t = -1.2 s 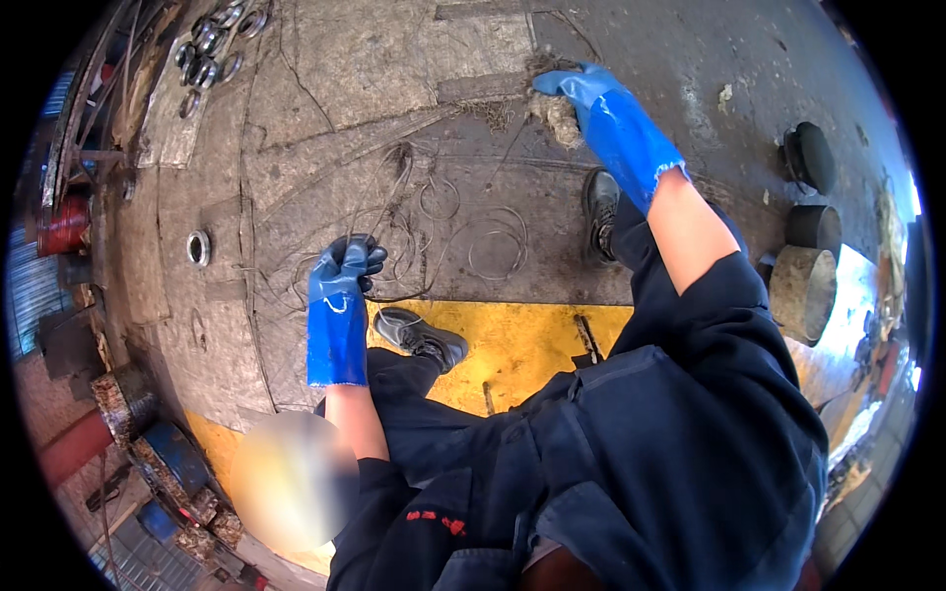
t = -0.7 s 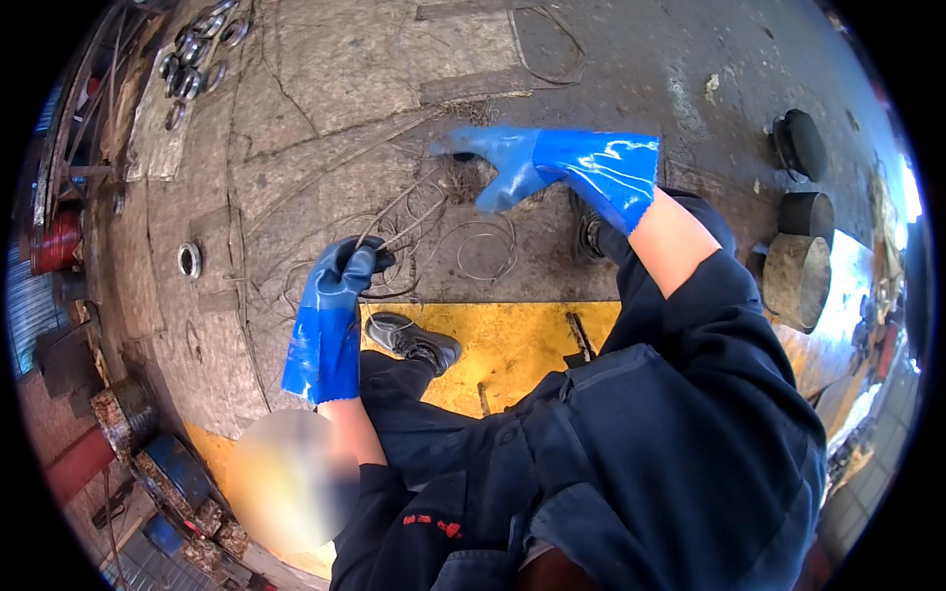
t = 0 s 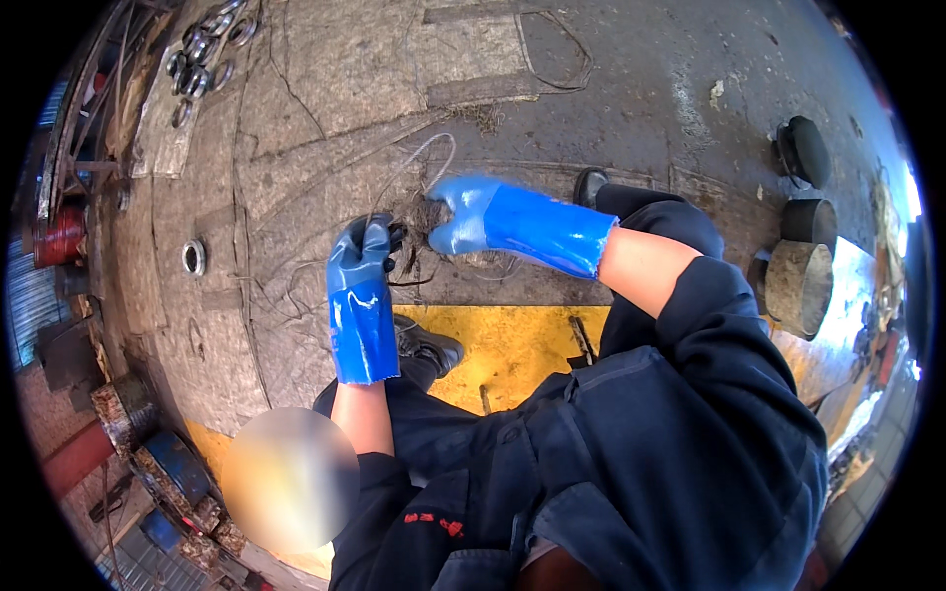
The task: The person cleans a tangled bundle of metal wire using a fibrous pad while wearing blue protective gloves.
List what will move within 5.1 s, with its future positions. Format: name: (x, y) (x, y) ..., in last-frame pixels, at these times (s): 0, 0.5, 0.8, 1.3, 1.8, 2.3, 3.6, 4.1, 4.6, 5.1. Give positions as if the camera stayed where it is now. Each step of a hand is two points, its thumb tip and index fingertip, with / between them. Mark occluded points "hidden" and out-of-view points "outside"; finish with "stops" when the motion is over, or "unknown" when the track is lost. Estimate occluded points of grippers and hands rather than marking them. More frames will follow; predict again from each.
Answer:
dirty fibrous pad: (421, 219) (499, 116) (542, 107) (714, 49) (799, 348) (697, 372) hidden hidden hidden hidden
tangled metal wire bundle: (405, 225) (396, 238) (377, 257) (368, 274) (418, 261) (430, 257) (304, 288) (366, 223) (267, 273) (114, 491)
bent metal wire strand: hidden hidden hidden hidden hidden hidden (616, 83) (499, 88) (466, 150) hidden
left hand: (383, 222)/(387, 220) (355, 226)/(359, 224) (322, 246)/(327, 242) (298, 253)/(306, 247) (361, 242)/(362, 230) (391, 230)/(388, 214) (296, 292)/(286, 284) (358, 241)/(347, 227) (238, 315)/(244, 310) (130, 549)/(136, 532)
right hand: (439, 244)/(437, 201) (498, 131)/(499, 115) (542, 78)/(539, 85) (732, 48)/(724, 41) (809, 350)/(807, 344) (732, 425)/(733, 429) outside (540, 122)/(539, 134) (485, 173)/(490, 186) unknown

